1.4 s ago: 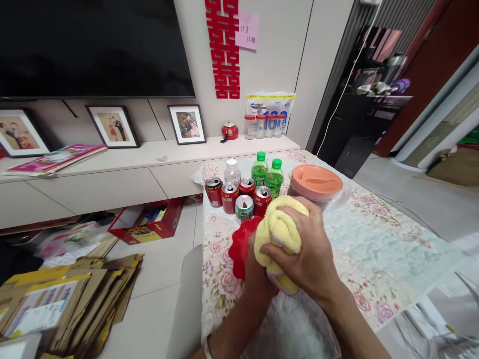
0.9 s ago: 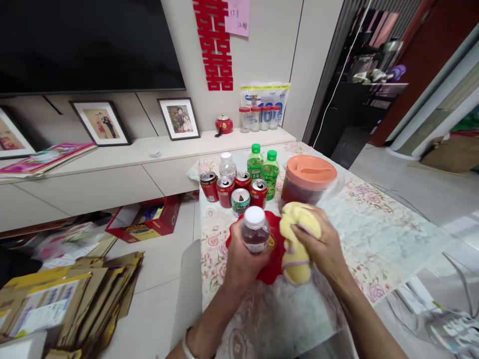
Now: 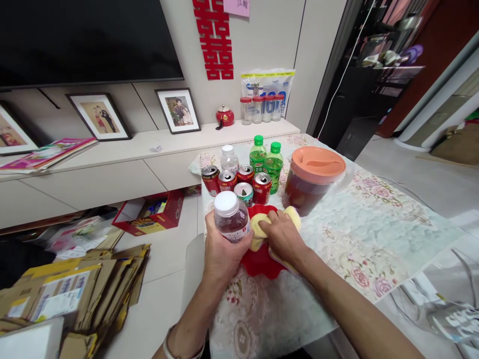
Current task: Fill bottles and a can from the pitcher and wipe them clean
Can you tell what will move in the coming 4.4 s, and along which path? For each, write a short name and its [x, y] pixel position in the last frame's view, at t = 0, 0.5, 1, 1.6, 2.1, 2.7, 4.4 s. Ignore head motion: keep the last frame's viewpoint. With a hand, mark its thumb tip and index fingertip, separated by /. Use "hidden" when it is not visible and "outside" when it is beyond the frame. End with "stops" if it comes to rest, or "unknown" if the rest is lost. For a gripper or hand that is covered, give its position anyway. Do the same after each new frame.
yellow cloth with purple trim: [269, 226] [270, 234] [263, 239] [293, 219] [273, 233] [273, 222] [271, 235]
white-capped tea bottle with grapefruit label: [232, 219] [221, 217] [218, 215] [220, 212] [233, 213] [258, 226] hidden
red scalloped plate: [260, 242] [263, 241] [274, 238] [270, 237] [265, 238] [268, 246] [268, 246]
left hand: [252, 228]/[224, 208] [246, 225]/[218, 210] [245, 224]/[214, 208] [246, 224]/[215, 207] [259, 224]/[230, 206] [278, 233]/[261, 216] unknown
right hand: [269, 231]/[263, 231] [265, 248]/[249, 224] [259, 235]/[253, 222] [285, 217]/[284, 204] [280, 235]/[276, 222] [271, 226]/[274, 193] [274, 228]/[282, 202]

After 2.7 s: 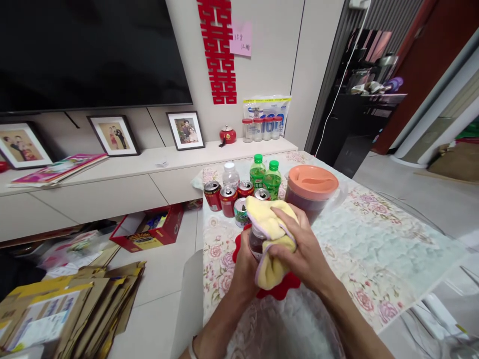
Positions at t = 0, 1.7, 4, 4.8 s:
yellow cloth with purple trim: [271, 238] [270, 252] [263, 236] [293, 250]
right hand: [269, 242]/[272, 209] [272, 244]/[279, 218] [268, 225]/[264, 213] [297, 246]/[293, 234]

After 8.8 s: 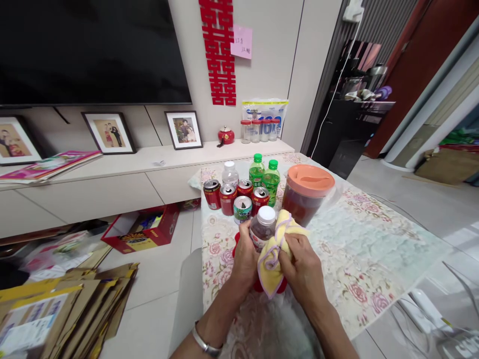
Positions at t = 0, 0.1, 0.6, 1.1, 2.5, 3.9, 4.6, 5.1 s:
yellow cloth with purple trim: [275, 254] [279, 254] [263, 280] [272, 277] [270, 279] [283, 293] [286, 287] [274, 292]
right hand: [286, 248]/[279, 240] [289, 251]/[280, 247] [275, 243]/[273, 238] [285, 234]/[281, 215] [278, 235]/[280, 215] [289, 235]/[272, 239] [286, 241]/[272, 247] [283, 239]/[276, 258]

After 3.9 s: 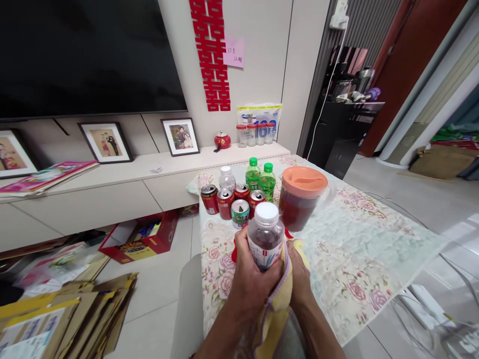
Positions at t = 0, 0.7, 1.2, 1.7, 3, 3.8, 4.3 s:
yellow cloth with purple trim: [281, 294] [284, 288] [273, 294] [270, 284] [275, 294] [268, 289] [265, 295]
white-capped tea bottle with grapefruit label: [265, 238] [263, 232] [253, 237] [251, 239] [259, 248] [237, 231] [242, 226]
left hand: [281, 257]/[256, 229] [281, 250]/[254, 227] [272, 253]/[251, 228] [268, 253]/[250, 231] [271, 257]/[245, 234] [264, 239]/[230, 221] [258, 241]/[240, 232]
right hand: [285, 237]/[269, 241] [282, 243]/[270, 249] [279, 241]/[274, 260] [278, 260]/[273, 236] [278, 238]/[266, 238] [277, 243]/[264, 241] [269, 247]/[264, 259]

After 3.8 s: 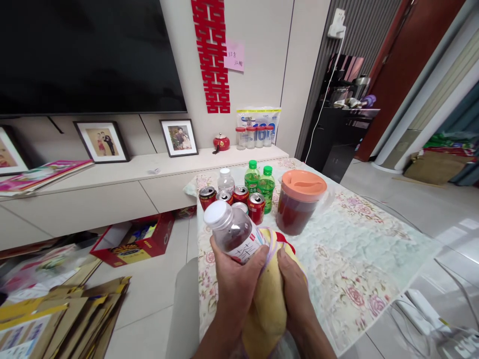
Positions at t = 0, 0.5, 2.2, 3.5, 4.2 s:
yellow cloth with purple trim: [268, 295] [265, 302] [269, 277] [263, 303] [263, 294]
left hand: [264, 243]/[229, 224] [259, 245]/[240, 236] unknown
right hand: [277, 248]/[263, 245] [269, 251]/[263, 263] [268, 263]/[259, 248] [259, 270]/[251, 259] [279, 252]/[275, 233]

